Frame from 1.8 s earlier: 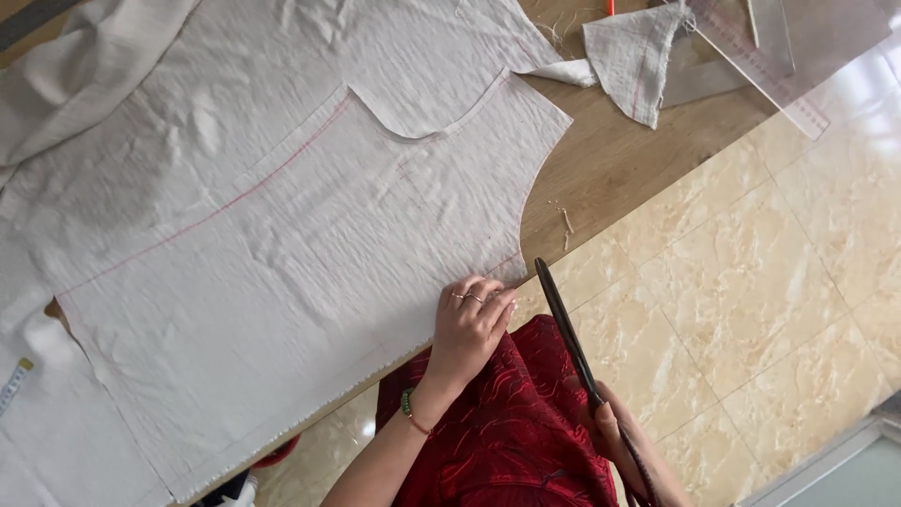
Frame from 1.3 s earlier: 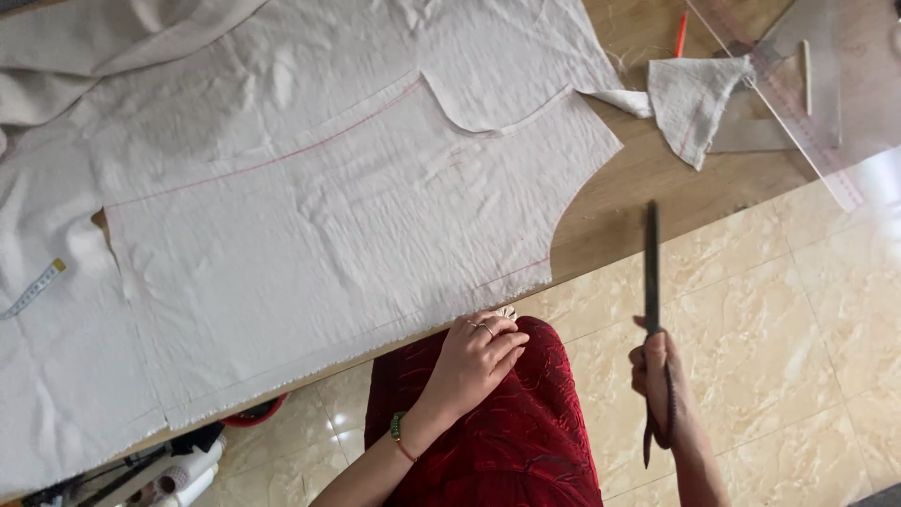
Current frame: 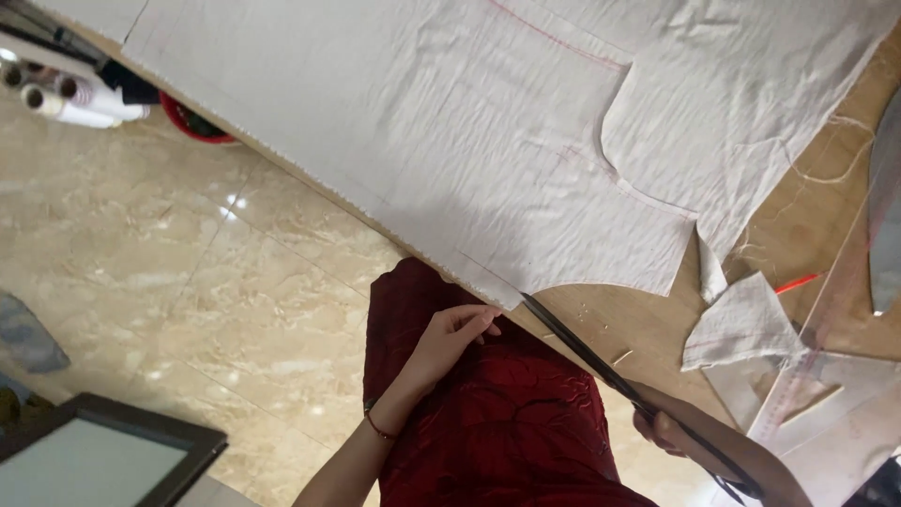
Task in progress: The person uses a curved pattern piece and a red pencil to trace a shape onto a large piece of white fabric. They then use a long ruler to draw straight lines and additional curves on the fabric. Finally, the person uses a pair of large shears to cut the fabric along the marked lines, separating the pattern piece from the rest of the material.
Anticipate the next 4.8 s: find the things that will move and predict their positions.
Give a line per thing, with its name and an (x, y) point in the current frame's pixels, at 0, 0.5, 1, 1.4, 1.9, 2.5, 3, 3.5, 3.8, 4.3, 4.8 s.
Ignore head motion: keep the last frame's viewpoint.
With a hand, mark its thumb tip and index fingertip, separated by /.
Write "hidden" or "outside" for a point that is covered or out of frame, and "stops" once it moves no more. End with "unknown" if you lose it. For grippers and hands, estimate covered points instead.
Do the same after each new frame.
large black shears: (641, 401) (619, 370) (618, 367) (609, 362) (595, 351) (571, 333) (564, 326) (526, 301) (523, 297) (493, 274) (468, 261)
narrow white fabric strip: hidden hidden hidden (506, 305) (505, 303) (493, 295) (486, 293) (475, 283) (469, 281) (458, 271) (441, 266)
left hand: (492, 312)/(502, 313) (498, 319)/(509, 303) (479, 319)/(491, 301) (500, 319)/(514, 303) (494, 316)/(510, 302) (494, 316)/(509, 302) (492, 313)/(509, 302) (490, 313)/(508, 304) (485, 312)/(507, 304) (483, 310)/(506, 303) (389, 245)/(389, 235)
right hand: (661, 465)/(612, 434) (651, 402)/(604, 361) (615, 351)/(624, 394) (611, 381)/(586, 341) (613, 382)/(582, 337) (576, 356)/(554, 323) (572, 341)/(549, 335) (538, 324)/(517, 310) (530, 316)/(535, 326) (497, 293)/(508, 306) (472, 280)/(482, 297)

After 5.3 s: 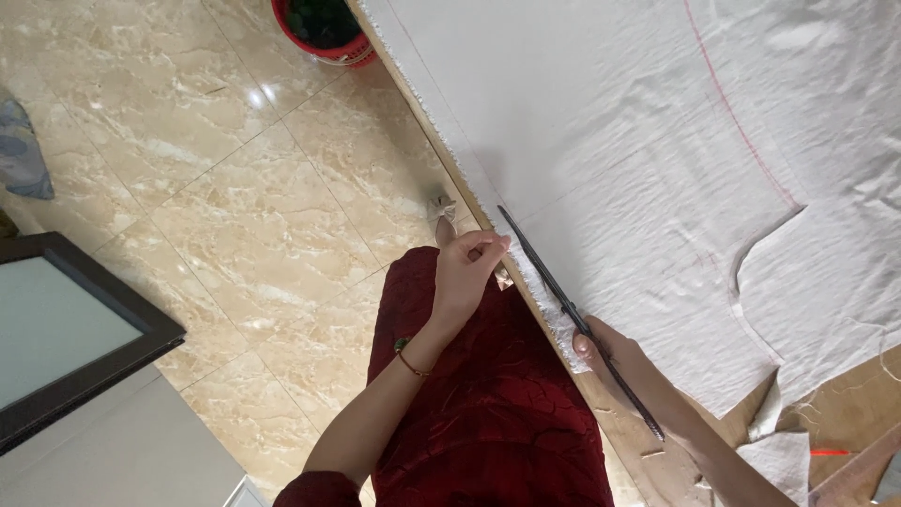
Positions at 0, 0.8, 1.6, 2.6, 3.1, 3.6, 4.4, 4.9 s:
large black shears: (576, 318) (556, 281) (528, 229) (495, 172) (467, 129) (443, 97) (423, 62) (424, 59)
narrow white fabric strip: (546, 307) (536, 289) (520, 273) (509, 252) (498, 235) (491, 222) (474, 188) (471, 187)
left hand: (508, 239)/(509, 245) (506, 238)/(493, 257) stops
right hand: (577, 339)/(582, 356) (558, 297)/(558, 323) (525, 239)/(526, 272) (491, 173)/(493, 213) (462, 129)/(469, 179) (438, 93)/(452, 149) (416, 52)/(429, 113) (414, 48)/(429, 112)

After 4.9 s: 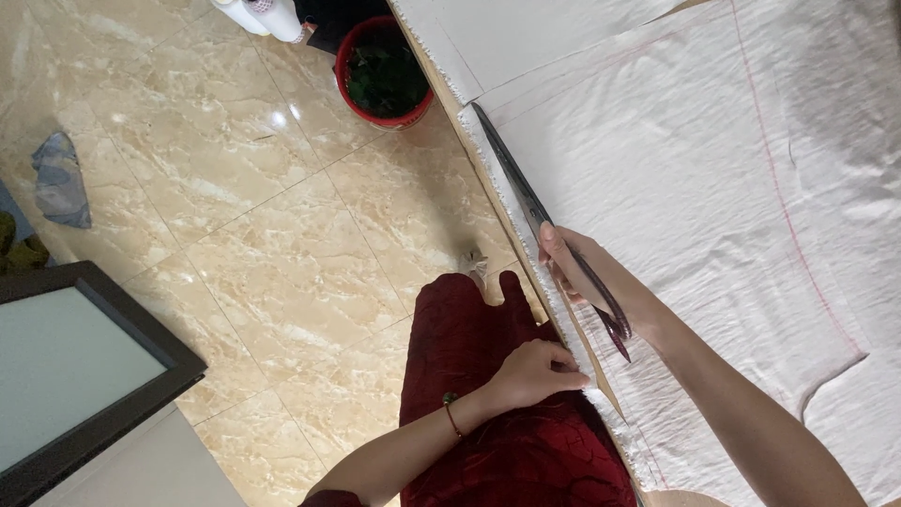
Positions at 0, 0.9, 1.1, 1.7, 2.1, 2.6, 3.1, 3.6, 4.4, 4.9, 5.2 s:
large black shears: (545, 225) (637, 284) (755, 407) outside outside outside outside outside outside outside outside
narrow white fabric strip: (555, 310) (566, 343) (534, 338) outside outside outside outside outside outside stops
left hand: (586, 384)/(578, 380) (572, 379)/(565, 374) (539, 371)/(534, 369) outside outside outside outside outside outside stops
right hand: (542, 221)/(540, 265) (645, 288)/(613, 311) (771, 440)/(705, 416) outside outside outside outside outside outside outside outside

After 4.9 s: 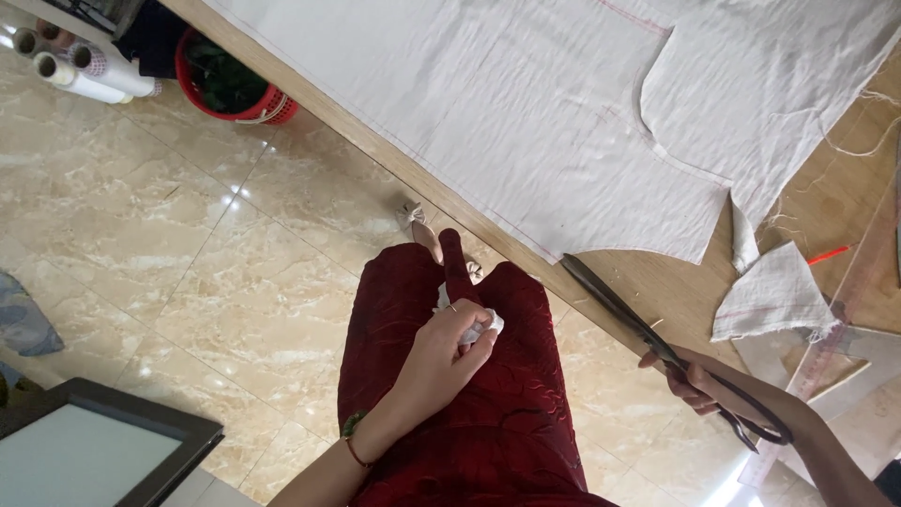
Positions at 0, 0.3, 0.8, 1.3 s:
large black shears: (667, 353) (662, 344) (667, 372) (648, 360)
left hand: (492, 333)/(490, 335) (486, 334)/(483, 335) (504, 295)/(519, 256) (506, 277)/(532, 244)
right hand: (689, 371)/(644, 370) (670, 362)/(631, 358) (721, 374)/(640, 396) (695, 358)/(616, 379)

